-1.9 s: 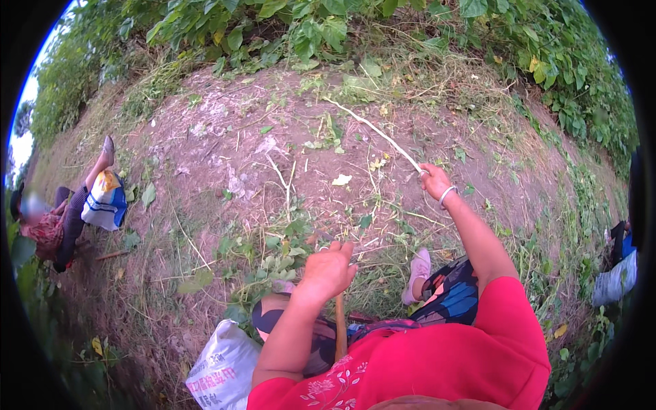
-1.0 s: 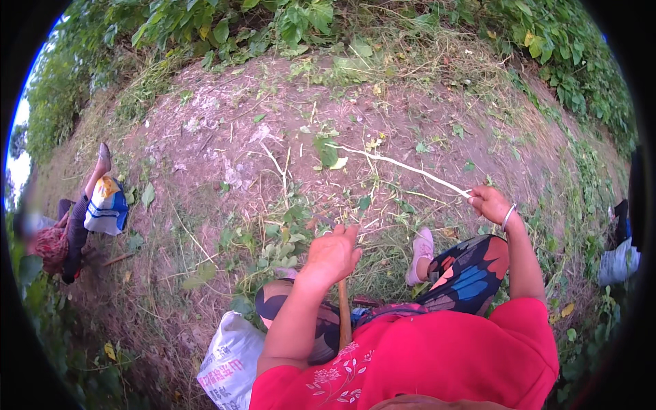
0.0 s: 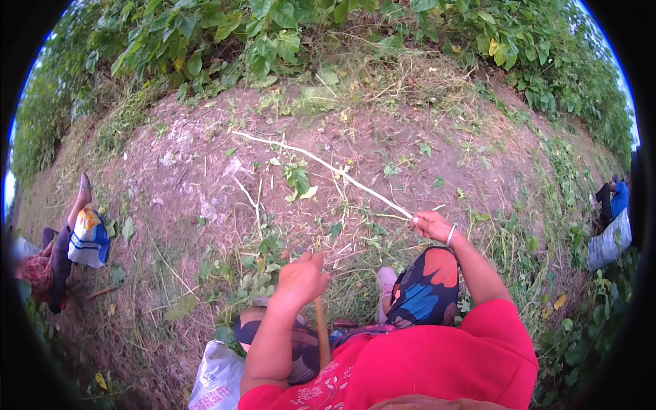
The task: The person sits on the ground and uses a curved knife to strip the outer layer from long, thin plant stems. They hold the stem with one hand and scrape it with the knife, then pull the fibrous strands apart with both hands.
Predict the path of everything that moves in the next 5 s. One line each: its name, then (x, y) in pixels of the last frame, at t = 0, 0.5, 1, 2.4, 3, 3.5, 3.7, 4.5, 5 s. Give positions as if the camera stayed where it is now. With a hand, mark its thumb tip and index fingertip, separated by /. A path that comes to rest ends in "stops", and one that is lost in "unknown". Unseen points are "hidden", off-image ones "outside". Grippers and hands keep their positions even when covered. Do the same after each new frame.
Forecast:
long thin pale plant stem: (328, 165) (330, 114) (332, 200) (380, 109) (400, 114) (381, 127) (393, 122) (348, 200) (341, 202)
left hand: (325, 274)/(320, 257) (318, 284)/(312, 268) (319, 285)/(313, 268) (325, 282)/(320, 262) stops
right hand: (414, 222)/(415, 230) (397, 198)/(398, 206) (390, 240)/(393, 246) (398, 185)/(395, 195) (410, 192)/(405, 202) (419, 210)/(417, 221) (403, 215)/(403, 223) (405, 248)/(410, 258) (397, 242)/(401, 248)

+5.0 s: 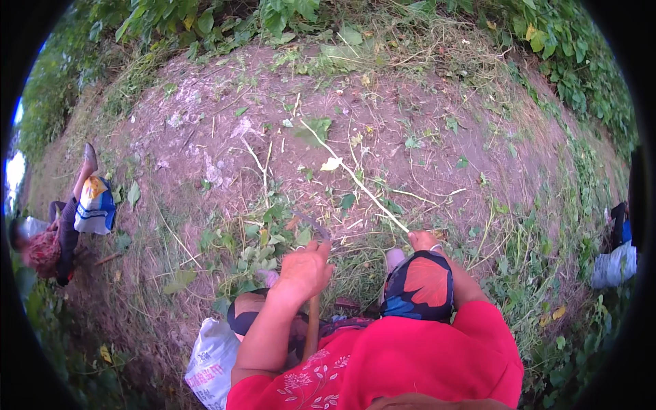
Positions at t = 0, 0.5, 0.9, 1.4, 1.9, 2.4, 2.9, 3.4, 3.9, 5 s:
long thin pale plant stem: (353, 175) (359, 169) (420, 81) (390, 169) (468, 183) (426, 174) (341, 58) (315, 112) (213, 154) (263, 171)
left hand: (331, 268)/(326, 248) (329, 266)/(325, 247) (331, 268)/(327, 247) (327, 270)/(325, 247) (325, 265)/(321, 243) (331, 266)/(327, 243) (338, 259)/(332, 242) (347, 220)/(343, 206) (251, 162)/(267, 155) (248, 173)/(257, 166)
right hand: (409, 226)/(412, 232) (407, 217)/(408, 221) (426, 173)/(420, 183) (432, 267)/(431, 270) (466, 237)/(465, 242) (468, 241)/(470, 243) (383, 179)/(379, 185) (354, 195)/(348, 201) (333, 219)/(341, 226) (375, 178)/(377, 167)

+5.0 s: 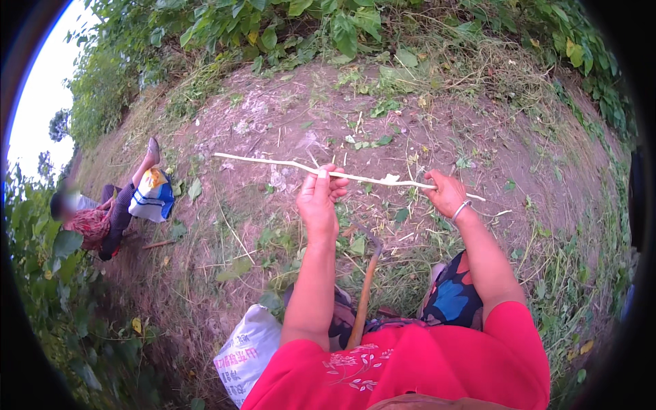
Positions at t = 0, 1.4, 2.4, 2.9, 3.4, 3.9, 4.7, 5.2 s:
long thin pale plant stem: (333, 173) (346, 167) (365, 185) (358, 188) (348, 180) (401, 157) (384, 152) (390, 146)
left hand: (322, 172)/(329, 167) (357, 182)/(358, 173) (344, 178)/(346, 171) (330, 179)/(334, 171) (341, 183)/(347, 175) (364, 190)/(364, 179) (383, 204)/(376, 209) (386, 209)/(385, 193)
right hand: (429, 190)/(431, 180) (396, 198)/(397, 211) (392, 204)/(396, 208) (387, 206)/(393, 207) (376, 211)/(381, 209) (385, 196)/(381, 194) (383, 190)/(388, 191) (388, 196)/(391, 193)

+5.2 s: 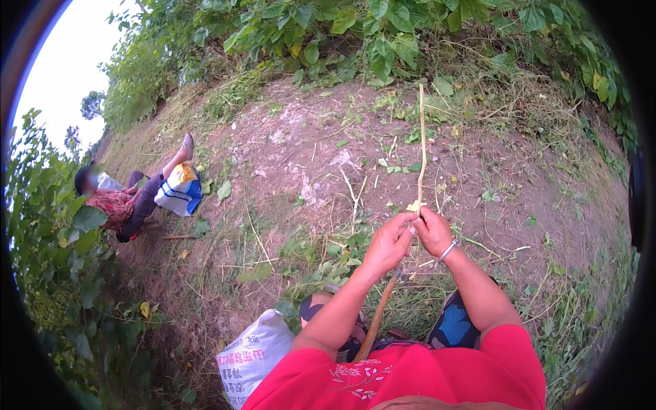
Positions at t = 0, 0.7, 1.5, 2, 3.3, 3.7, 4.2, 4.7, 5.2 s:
long thin pale plant stem: (421, 174) (368, 170) (325, 204) (319, 210) (284, 290) (244, 223) (347, 134) (491, 146) (443, 159)
left hand: (411, 233)/(412, 218) (404, 222)/(400, 212) (284, 194)/(292, 198) (259, 204)/(268, 207) (290, 203)/(296, 194) (304, 199)/(311, 191) (309, 200)/(319, 193) (317, 196)/(326, 189) (322, 198)/(331, 192)
right hand: (414, 221)/(418, 219) (405, 234)/(405, 229) (438, 218)/(441, 216) (432, 225)/(441, 217) (348, 284)/(354, 282) (330, 258)/(334, 254) (393, 180)/(394, 180) (491, 197)/(489, 200) (460, 198)/(460, 200)

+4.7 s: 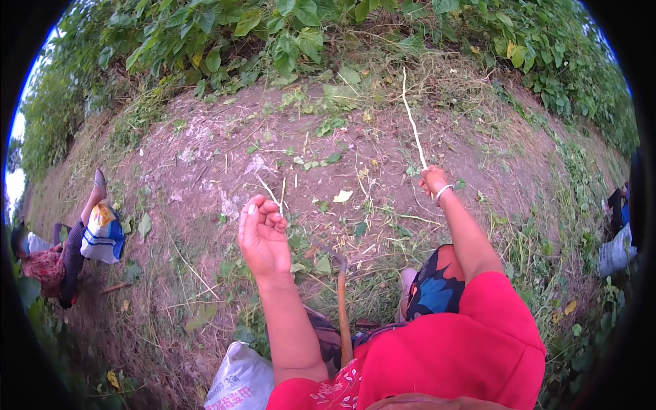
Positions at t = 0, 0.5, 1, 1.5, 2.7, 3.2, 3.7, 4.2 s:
long thin pale plant stem: (413, 123) (364, 144) (341, 173) (333, 139) (328, 145) (329, 187) (321, 159) (329, 194)
left hand: (251, 208)/(259, 198) (257, 209)/(265, 200) (247, 213)/(255, 203) (251, 208)/(257, 198) (248, 211)/(255, 202) (258, 209)/(264, 200) (253, 211)/(260, 203) (338, 210)/(344, 207)
right hand: (422, 171)/(420, 174) (389, 178)/(389, 180) (381, 199)/(381, 200) (395, 196)/(391, 197) (383, 202)/(380, 194) (378, 210)/(373, 208) (369, 200)/(364, 193) (405, 213)/(397, 208)

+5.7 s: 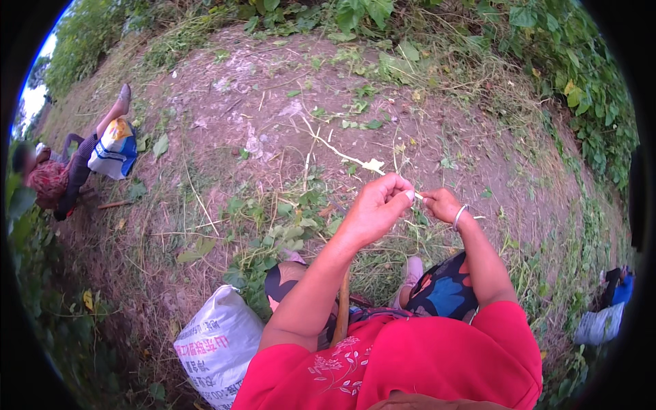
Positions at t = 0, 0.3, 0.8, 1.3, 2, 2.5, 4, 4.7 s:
long thin pale plant stem: (359, 162) (372, 129) (372, 160) (463, 96) (429, 203) (433, 196) (472, 167) (432, 173)
left hand: (410, 196)/(412, 193) (410, 196)/(412, 193) (410, 199)/(411, 196) (343, 147)/(348, 142) (327, 208)/(328, 206) (327, 211)/(328, 209) (356, 180)/(361, 172) (386, 194)/(382, 189)
right hand: (423, 202)/(418, 197) (424, 186)/(421, 178) (432, 199)/(428, 196) (470, 170)/(466, 163) (477, 255)/(471, 253) (471, 256)/(466, 255) (505, 162)/(497, 149) (464, 161)/(456, 158)

